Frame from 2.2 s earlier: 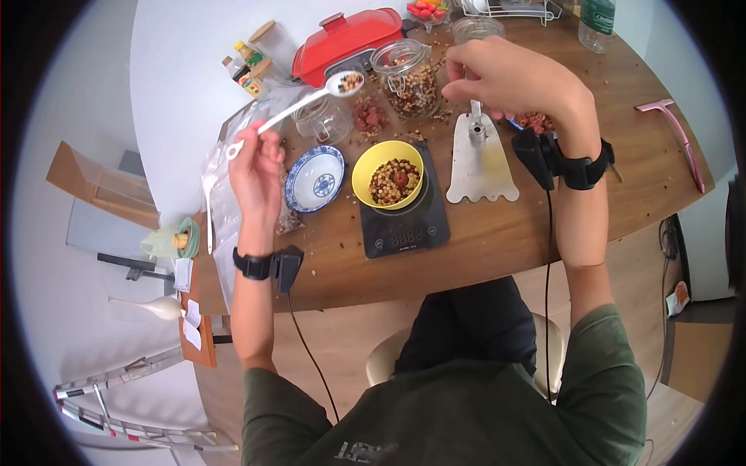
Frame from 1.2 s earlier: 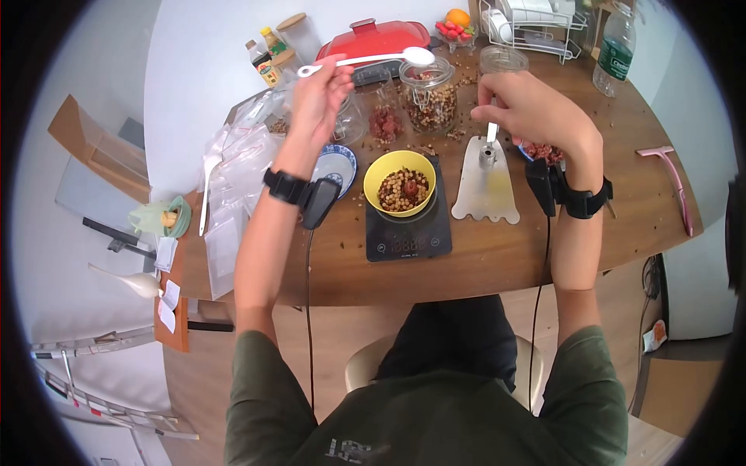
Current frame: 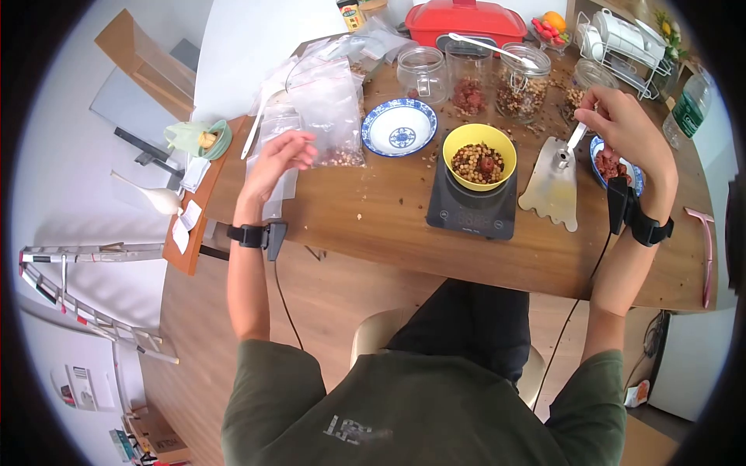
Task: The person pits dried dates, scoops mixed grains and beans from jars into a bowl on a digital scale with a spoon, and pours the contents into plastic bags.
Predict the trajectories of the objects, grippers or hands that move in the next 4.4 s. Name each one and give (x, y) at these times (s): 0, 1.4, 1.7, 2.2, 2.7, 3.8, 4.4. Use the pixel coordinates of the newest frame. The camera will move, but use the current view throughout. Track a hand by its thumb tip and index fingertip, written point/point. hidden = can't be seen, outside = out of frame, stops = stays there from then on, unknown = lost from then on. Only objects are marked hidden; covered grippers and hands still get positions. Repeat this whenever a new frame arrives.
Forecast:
clear zip plastic bag: (276, 186) (277, 182) (361, 197) (403, 216) (421, 205) (425, 190) (417, 181)
metal lever date pitter: (561, 162) (559, 160) (578, 161) stops
left hand: (300, 138)/(311, 134) (264, 151)/(267, 149) (337, 161)/(345, 159) (377, 182)/(387, 184) (412, 199)/(408, 122) (418, 211)/(399, 113) (414, 193)/(398, 115)
right hand: (580, 114)/(593, 120) (585, 111)/(595, 113) (492, 150)/(487, 126) (443, 224)/(448, 215) (450, 226)/(460, 222) (468, 192)/(458, 170) (510, 148)/(509, 144)

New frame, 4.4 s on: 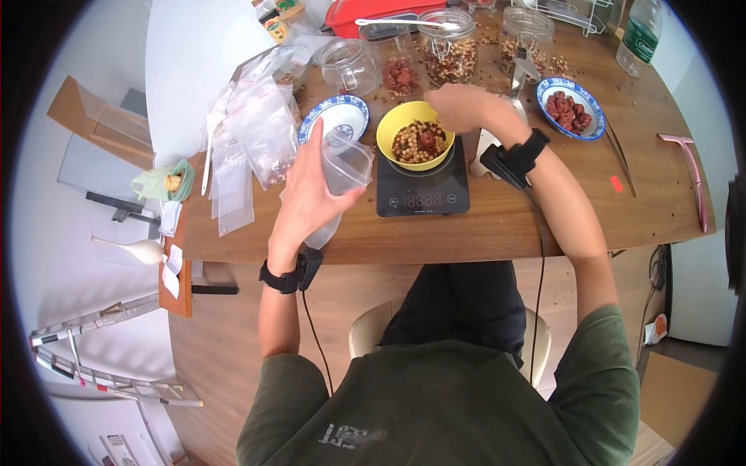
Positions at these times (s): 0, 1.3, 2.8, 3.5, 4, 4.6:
yellow bowl: (415, 136) (370, 109) (390, 90) (417, 132) stops
clear zip plastic bag: (342, 181) (376, 173) (260, 143) (267, 143) (260, 154) (260, 154)
left hand: (354, 189)/(316, 119) (399, 173)/(330, 115) (236, 130)/(172, 156) (259, 156)/(201, 161) (283, 148)/(292, 136) (346, 99)/(357, 112)
right hand: (448, 117)/(447, 113) (400, 106)/(379, 77) (426, 55)/(410, 43) (458, 114)/(455, 115) (439, 105)/(440, 88) (435, 101)/(438, 83)

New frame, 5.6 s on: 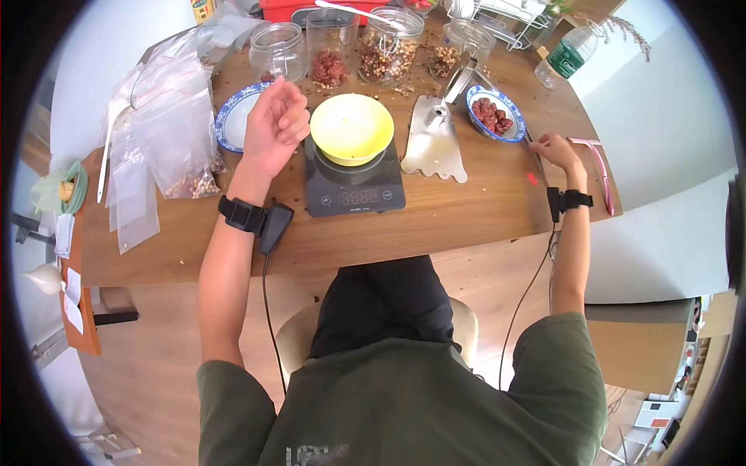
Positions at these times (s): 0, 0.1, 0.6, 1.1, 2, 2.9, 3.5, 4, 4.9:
long metal tweezers: (536, 154) (537, 153) (555, 116) (521, 120) (483, 113) (515, 99) (537, 140) (529, 148) (529, 148)
dried red date: hidden hidden hidden hidden (454, 115) (439, 109) stops
right hand: (535, 143)/(543, 141) (530, 143)/(538, 144) (552, 120)/(557, 120) (525, 124)/(530, 122) (493, 116)/(494, 114) (523, 107)/(523, 105) (536, 144)/(543, 147) (544, 91)/(552, 100) (416, 53)/(440, 63)

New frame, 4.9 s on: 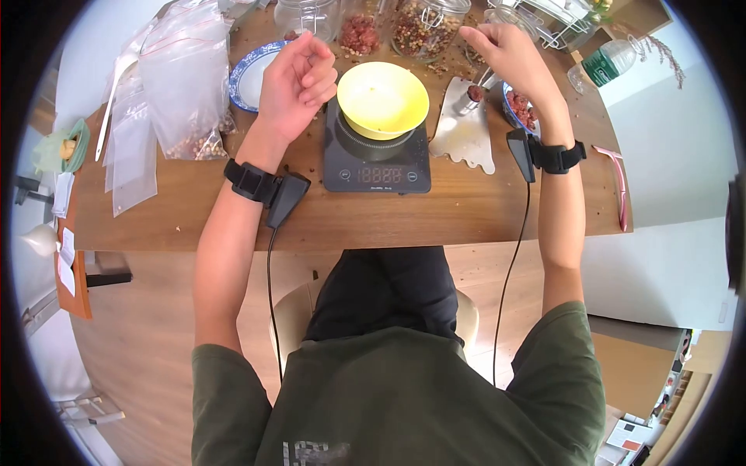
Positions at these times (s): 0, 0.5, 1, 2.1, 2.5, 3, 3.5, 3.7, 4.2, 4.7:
long metal tweezers: (565, 151) (565, 151) (565, 151) (565, 151) (565, 151) (565, 159) (573, 150) (591, 149) (520, 111) (510, 110)
right hand: (465, 31)/(486, 46) (465, 41)/(479, 60) (465, 42)/(481, 65) (469, 33)/(489, 54) (569, 21)/(569, 47) (562, 151)/(570, 152) (569, 156)/(575, 164) (587, 152)/(590, 157) (540, 129)/(541, 122) (525, 125)/(526, 116)

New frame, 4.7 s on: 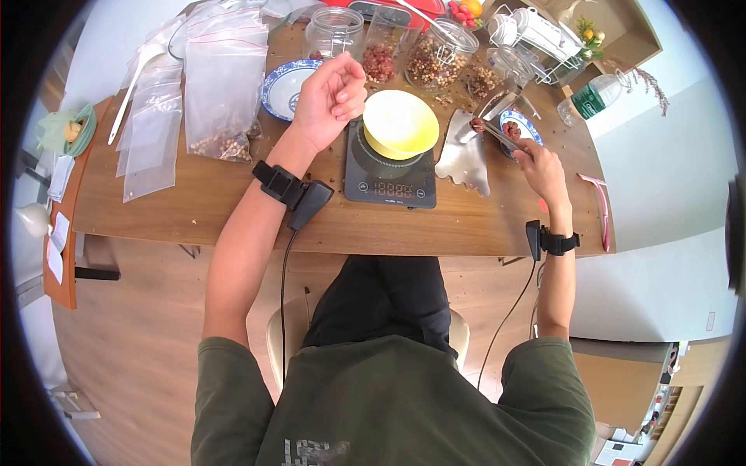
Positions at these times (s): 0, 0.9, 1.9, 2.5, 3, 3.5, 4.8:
long white plastic spoon: (425, 17) (425, 17) (425, 17) (425, 17) (408, 7) outside (524, 64)
long metal tweezers: (506, 140) (454, 125) (554, 181) (567, 189) stops
dried red date: (477, 125) (394, 131) stops
right hand: (518, 153)/(520, 145) (477, 141)/(477, 127) (548, 182)/(555, 184) (566, 87)/(569, 85) (409, 16)/(414, 5) outside (546, 53)/(541, 58)

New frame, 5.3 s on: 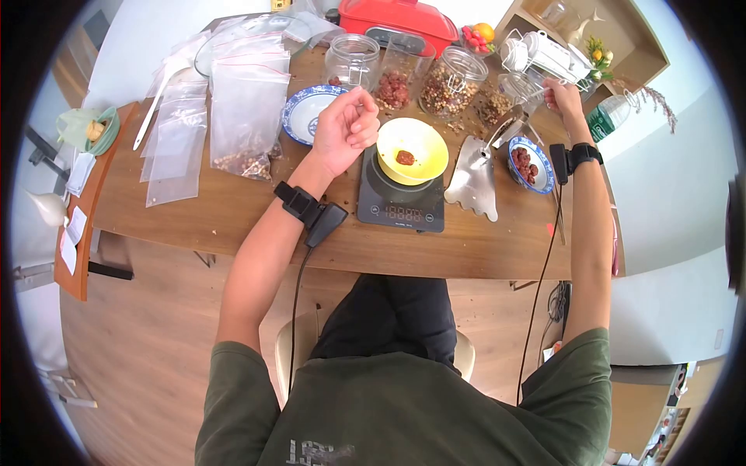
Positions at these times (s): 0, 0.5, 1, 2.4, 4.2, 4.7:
long white plastic spoon: (536, 93) (539, 98) (548, 99) (467, 131) (555, 102) (572, 90)
right hand: (546, 80)/(542, 87) (561, 92)/(554, 95) (576, 104)/(569, 104) (497, 122)/(489, 126) (580, 109)/(574, 107) (605, 109)/(596, 105)

